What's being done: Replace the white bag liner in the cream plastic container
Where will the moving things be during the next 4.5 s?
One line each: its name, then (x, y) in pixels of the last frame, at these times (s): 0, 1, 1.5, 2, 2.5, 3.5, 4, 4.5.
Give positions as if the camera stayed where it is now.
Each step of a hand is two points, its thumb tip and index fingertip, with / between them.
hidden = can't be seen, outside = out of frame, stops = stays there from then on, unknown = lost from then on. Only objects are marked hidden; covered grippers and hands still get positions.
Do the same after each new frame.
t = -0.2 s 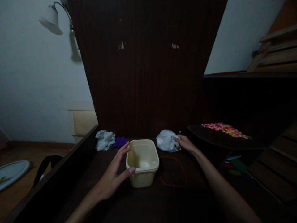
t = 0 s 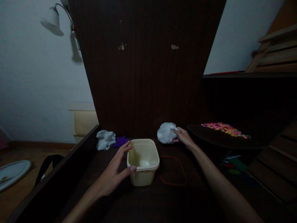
cream plastic container: (143, 163) (143, 173) stops
white plastic bag with paper scraps: (168, 133) (143, 148) (146, 153) (146, 147) (141, 150) stops
left hand: (134, 166)/(133, 148) (139, 145)/(133, 125) (140, 155)/(139, 151) (143, 147)/(142, 141) (140, 135)/(139, 133) (140, 138)/(143, 138) (138, 136)/(138, 139) (137, 133)/(137, 137)
right hand: (172, 131)/(172, 132) (152, 126)/(149, 126) (152, 137)/(146, 131) (150, 135)/(145, 126) (144, 141)/(143, 142) (146, 142)/(146, 140) (142, 143)/(143, 141) (142, 142)/(145, 146)

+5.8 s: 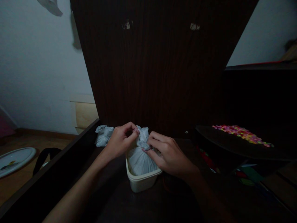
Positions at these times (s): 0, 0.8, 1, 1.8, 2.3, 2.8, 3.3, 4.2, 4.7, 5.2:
white plastic bag with paper scraps: (142, 156) (142, 155) (144, 154) (143, 153) (144, 152) (148, 146) (146, 156) (150, 144) (148, 143) (147, 146)
left hand: (139, 130)/(138, 135) (140, 128)/(138, 131) (140, 128)/(138, 132) (144, 132)/(141, 141) (142, 127)/(142, 131) (139, 137)/(141, 130) (146, 152)/(153, 136) (140, 140)/(142, 119) (149, 130)/(147, 105) (141, 118)/(127, 95)
right hand: (146, 148)/(148, 154) (143, 148)/(143, 140) (152, 139)/(153, 140) (162, 127)/(158, 121) (156, 131)/(162, 134) (156, 132)/(164, 113) (148, 144)/(145, 143) (165, 127)/(164, 117) (162, 125)/(159, 122) (152, 119)/(153, 113)

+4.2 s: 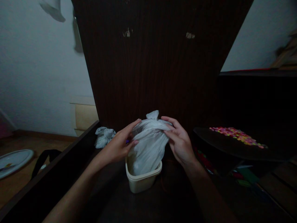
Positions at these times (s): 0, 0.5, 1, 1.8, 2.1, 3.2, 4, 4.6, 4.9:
white plastic bag with paper scraps: (148, 145) (146, 144) (145, 147) (144, 143) (141, 144) (151, 141) (152, 157) (139, 164) (144, 172)
left hand: (139, 142)/(141, 121) (148, 131)/(145, 109) (140, 121)/(127, 99) (126, 117)/(124, 107) (128, 114)/(124, 104) (122, 126)/(120, 131) (137, 137)/(138, 137) (106, 152)/(105, 158) (116, 158)/(121, 160)
right hand: (162, 128)/(162, 119) (160, 127)/(158, 124) (150, 121)/(151, 116) (154, 121)/(153, 121) (150, 123)/(151, 118) (178, 131)/(180, 129) (160, 144)/(157, 141) (162, 172)/(158, 177) (160, 205)/(154, 200)

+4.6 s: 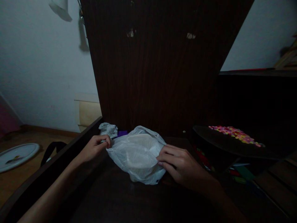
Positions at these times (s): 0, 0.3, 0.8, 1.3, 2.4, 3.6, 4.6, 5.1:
white plastic bag with paper scraps: (139, 155) (144, 163) (146, 163) (143, 162) (141, 170) (141, 162) (140, 158) (140, 157)
left hand: (109, 144)/(108, 149) (118, 150)/(122, 152) (130, 164)/(134, 164) (121, 162)/(126, 162) (133, 167)/(122, 173) (123, 148)/(123, 153) (124, 143)/(121, 143) unknown
right hand: (160, 162)/(156, 167) (157, 191)/(152, 186) (159, 153)/(162, 158) (167, 148)/(158, 142) (158, 155)/(160, 160) (154, 147)/(154, 150) (160, 140)/(158, 141) (155, 139)/(154, 135)

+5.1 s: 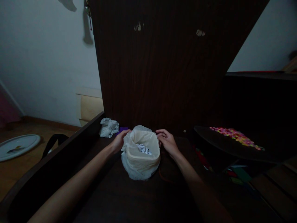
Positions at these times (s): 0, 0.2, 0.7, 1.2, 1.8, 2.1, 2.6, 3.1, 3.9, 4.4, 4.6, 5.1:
right hand: (157, 137)/(156, 133) (158, 141)/(157, 140) (151, 125)/(149, 122) (139, 129)/(137, 129) (146, 138)/(149, 141) (152, 159)/(149, 163) (163, 155)/(161, 161) (159, 161)/(159, 162) (150, 170)/(159, 132) (147, 175)/(145, 148) (155, 165)/(150, 156) (151, 179)/(153, 166)

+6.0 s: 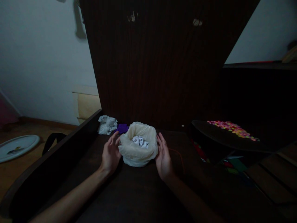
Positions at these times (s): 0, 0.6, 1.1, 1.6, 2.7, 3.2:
white plastic bag with paper scraps: (138, 146) (138, 144) (137, 149) (140, 153) stops
red-brown rim ring: (172, 162) (172, 162) (172, 162) (172, 162) (140, 138) (140, 139)
left hand: (115, 138)/(120, 133) (131, 142)/(131, 140) unknown
right hand: (163, 141)/(158, 133) (148, 146)/(149, 141) (149, 173)/(148, 168) (175, 185)/(168, 150) (146, 155)/(140, 126) (144, 157)/(139, 125)

